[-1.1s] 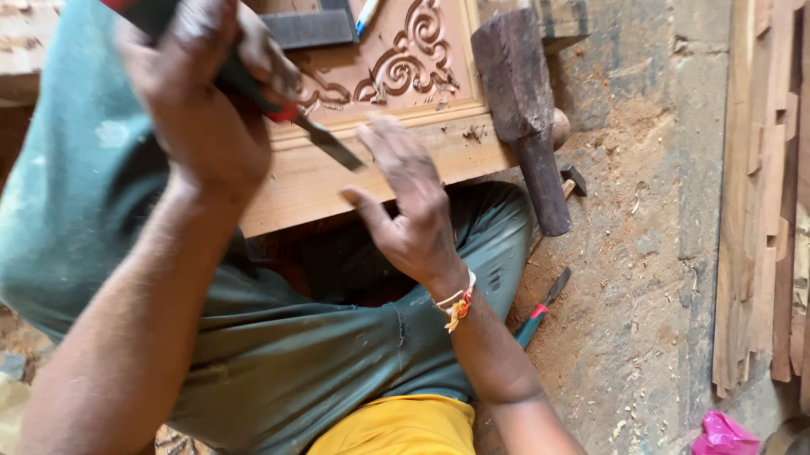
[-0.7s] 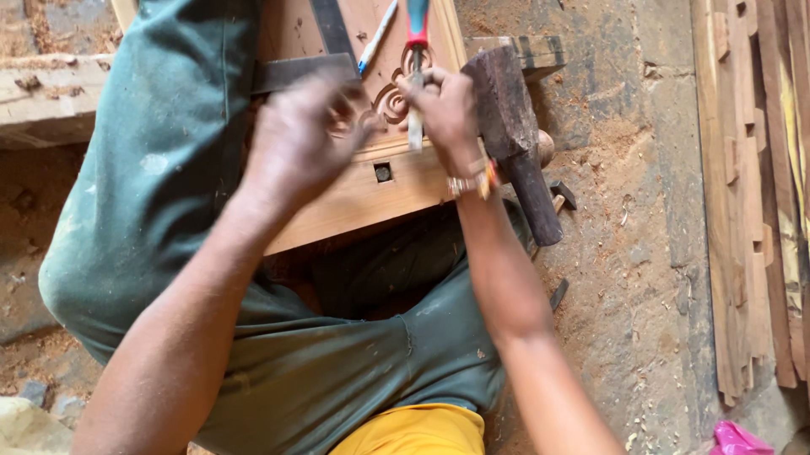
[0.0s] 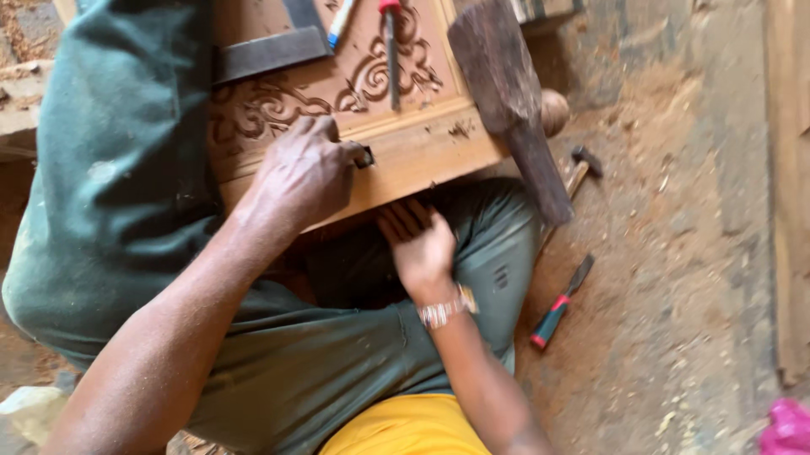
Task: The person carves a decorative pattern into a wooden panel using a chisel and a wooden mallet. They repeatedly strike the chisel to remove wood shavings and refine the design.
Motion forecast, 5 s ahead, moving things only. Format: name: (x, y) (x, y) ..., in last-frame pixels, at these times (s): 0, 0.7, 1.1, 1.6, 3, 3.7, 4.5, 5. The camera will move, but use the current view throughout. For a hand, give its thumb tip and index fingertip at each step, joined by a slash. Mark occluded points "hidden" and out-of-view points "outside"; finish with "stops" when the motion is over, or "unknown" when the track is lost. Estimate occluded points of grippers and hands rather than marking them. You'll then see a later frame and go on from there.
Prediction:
left hand: (343, 167)/(354, 158) (344, 164)/(349, 156) (346, 163)/(352, 155) (345, 162)/(352, 155) (346, 163)/(337, 145) (348, 165)/(332, 142) (343, 160)/(331, 145) (381, 205)/(362, 158)
right hand: (429, 203)/(407, 195) (366, 152)/(342, 145) (388, 167)/(357, 152) (385, 168)/(356, 154) (378, 153)/(356, 150) (368, 148)/(340, 138) (350, 164)/(340, 153) (341, 183)/(340, 160)

